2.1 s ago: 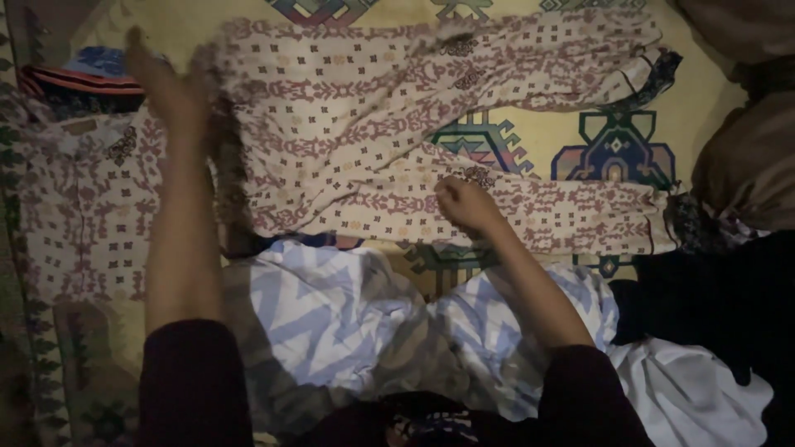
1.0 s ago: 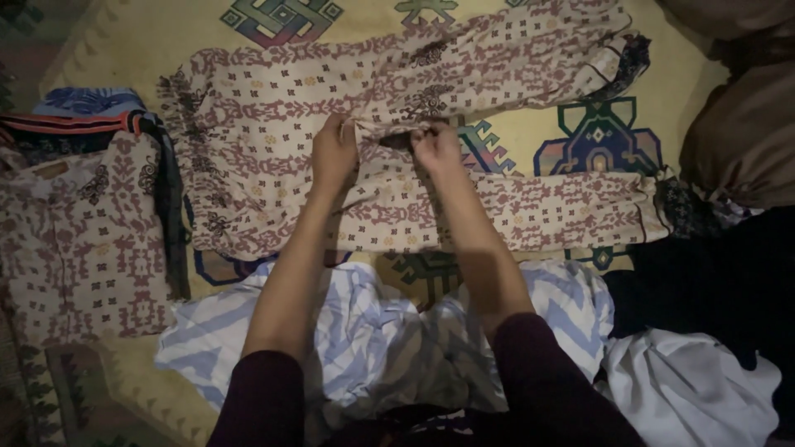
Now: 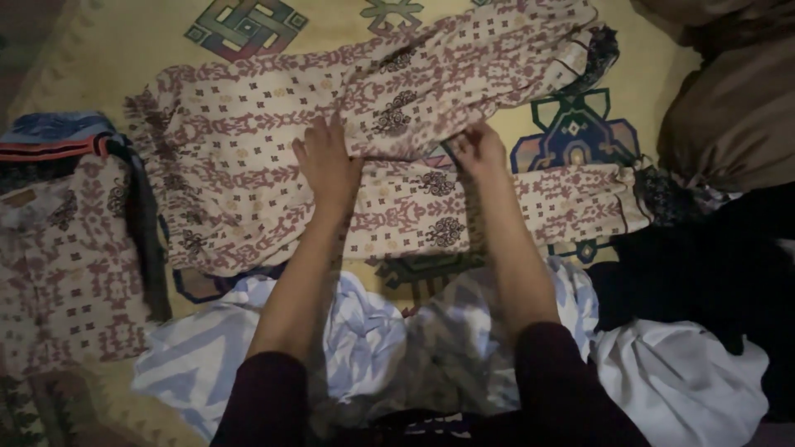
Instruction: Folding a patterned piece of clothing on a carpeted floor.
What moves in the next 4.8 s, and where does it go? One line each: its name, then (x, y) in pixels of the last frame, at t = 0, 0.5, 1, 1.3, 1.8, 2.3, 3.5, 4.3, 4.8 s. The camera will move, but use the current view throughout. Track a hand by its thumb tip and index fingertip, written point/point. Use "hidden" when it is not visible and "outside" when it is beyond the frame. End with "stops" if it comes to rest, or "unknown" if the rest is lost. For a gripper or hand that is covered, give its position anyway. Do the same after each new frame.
cream and maroon patterned pants: (379, 155) (380, 153) (384, 146) (380, 146) (385, 146) (393, 153) (385, 166) (380, 186) (380, 179)
left hand: (359, 156)/(332, 117) (343, 156)/(350, 123) (354, 174)/(366, 141) (353, 180)/(361, 146) (351, 181)/(362, 145) (351, 186)/(360, 152) (213, 251)/(194, 242) (196, 240)/(182, 232) (176, 251)/(160, 262)
right hand: (477, 122)/(472, 122) (522, 87)/(514, 93) (589, 81)/(581, 86) (595, 64)/(592, 81) (645, 54)/(653, 52) (687, 77)/(676, 65) (462, 212)/(457, 196) (346, 286)/(339, 277) (386, 288)/(387, 276)

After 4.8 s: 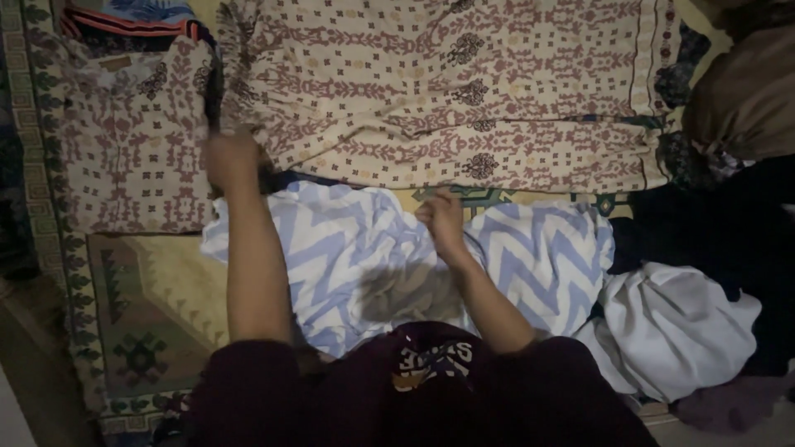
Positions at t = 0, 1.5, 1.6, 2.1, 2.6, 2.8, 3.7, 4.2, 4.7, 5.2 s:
cream and maroon patterned pants: (441, 93) (459, 96) (462, 90) (464, 90) (462, 83) (469, 85) (467, 88) (462, 83) (457, 79) (442, 81)
left hand: (245, 125)/(227, 135) (325, 141)/(316, 125) (353, 149)/(352, 129) (349, 152)/(345, 138) (344, 159)/(346, 136) (349, 160)/(349, 143) (334, 156)/(334, 149) (274, 149)/(290, 128) (262, 156)/(289, 136) (267, 149)/(277, 148)
right hand: (429, 198)/(431, 189) (540, 161)/(545, 154) (555, 147)/(565, 131) (571, 154)/(573, 147) (550, 133)/(548, 126) (564, 152)/(565, 143) (508, 180)/(490, 157) (597, 170)/(602, 144) (606, 168)/(602, 154) (584, 171)/(587, 164)

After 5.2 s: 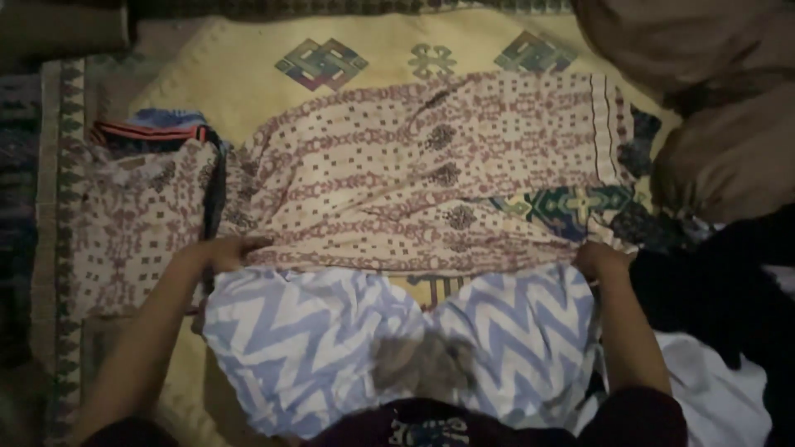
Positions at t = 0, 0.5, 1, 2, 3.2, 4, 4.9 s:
cream and maroon patterned pants: (422, 180) (441, 168) (441, 169) (433, 163) stops
left hand: (263, 249)/(274, 245) (282, 127)/(269, 113) (271, 97)/(259, 88) (383, 53)/(379, 37) (396, 81)/(392, 60) (385, 153)/(391, 132) (452, 172)/(448, 142)
right hand: (569, 250)/(573, 243) (419, 193)/(417, 179) (460, 151)/(456, 158) (494, 61)/(495, 34) (472, 62)/(480, 40) (398, 140)/(395, 114) (517, 119)/(517, 102)

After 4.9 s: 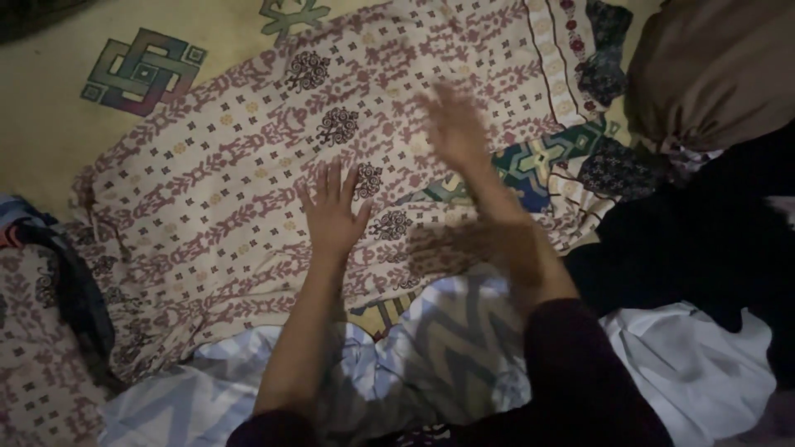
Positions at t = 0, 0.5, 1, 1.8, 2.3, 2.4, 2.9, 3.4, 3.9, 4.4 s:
cream and maroon patterned pants: (348, 184) (348, 184) (348, 184) (345, 168) (343, 172) (341, 171) (354, 167) (350, 168) (337, 177) (338, 178)
left hand: (369, 200)/(352, 167) (405, 152)/(410, 127) (431, 145)/(428, 113) (431, 142)/(426, 110) (428, 142)/(422, 111) (427, 142)/(420, 112) (428, 145)/(422, 113) (426, 147)/(420, 116) (447, 174)/(445, 133) (436, 183)/(439, 168)
right hand: (423, 117)/(418, 93) (461, 104)/(464, 73) (593, 69)/(602, 43) outside outside outside outside (638, 21)/outside (607, 100)/(604, 92) (598, 93)/(609, 85)

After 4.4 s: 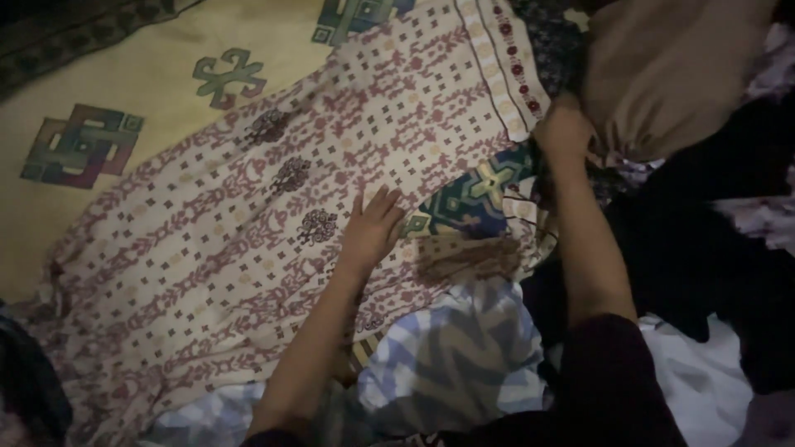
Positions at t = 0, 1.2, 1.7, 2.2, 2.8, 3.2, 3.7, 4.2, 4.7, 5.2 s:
cream and maroon patterned pants: (304, 230) (308, 242) (308, 242) (308, 242) (308, 242) (308, 242) (319, 258) (315, 256) (325, 243) (323, 251)
left hand: (398, 225)/(399, 210) (281, 166)/(248, 133) (325, 199)/(308, 173) (343, 198)/(324, 174) (411, 186)/(391, 148) (360, 319)/(357, 305) (295, 364)/(290, 352) (244, 379)/(242, 371) (274, 347)/(269, 331) (224, 412)/(221, 396)
right hand: (547, 115)/(557, 106) (326, 107)/(322, 83) (318, 200)/(310, 168) (445, 132)/(449, 104) (513, 106)/(524, 79) (451, 263)/(452, 259) (350, 378)/(334, 353) (356, 341)/(353, 331) (358, 323)/(359, 313) (364, 350)/(367, 344)

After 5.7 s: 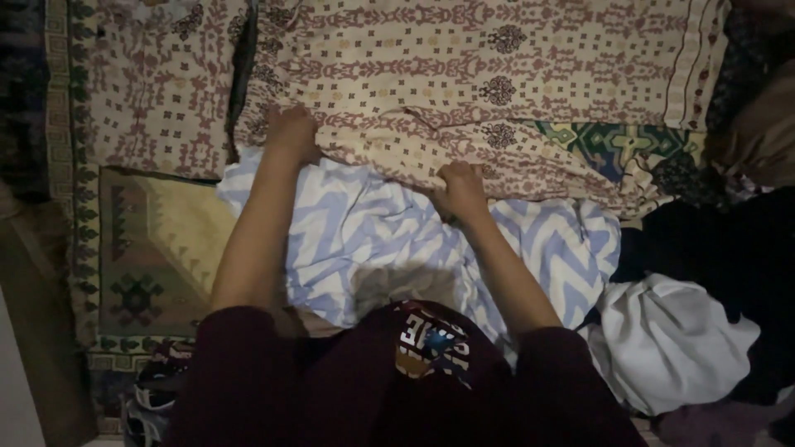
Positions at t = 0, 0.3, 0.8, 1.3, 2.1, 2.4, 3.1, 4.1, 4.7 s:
cream and maroon patterned pants: (470, 93) (469, 87) (469, 87) (470, 90) (473, 76) (483, 57) (496, 38) (424, 109) (426, 91)
left hand: (311, 160)/(312, 141) (308, 127)/(310, 114) (280, 96)/(273, 87) (252, 102)/(256, 76) (260, 13)/(263, 21) outside (285, 47)/(297, 52) (162, 121)/(176, 108) (372, 56)/(373, 46)
right hand: (438, 188)/(439, 170) (454, 186)/(456, 167) (511, 179)/(516, 162) (566, 184)/(590, 166) (695, 62)/(703, 63) (619, 8)/outside (540, 84)/(538, 92) (464, 176)/(450, 174) (446, 85)/(449, 81)

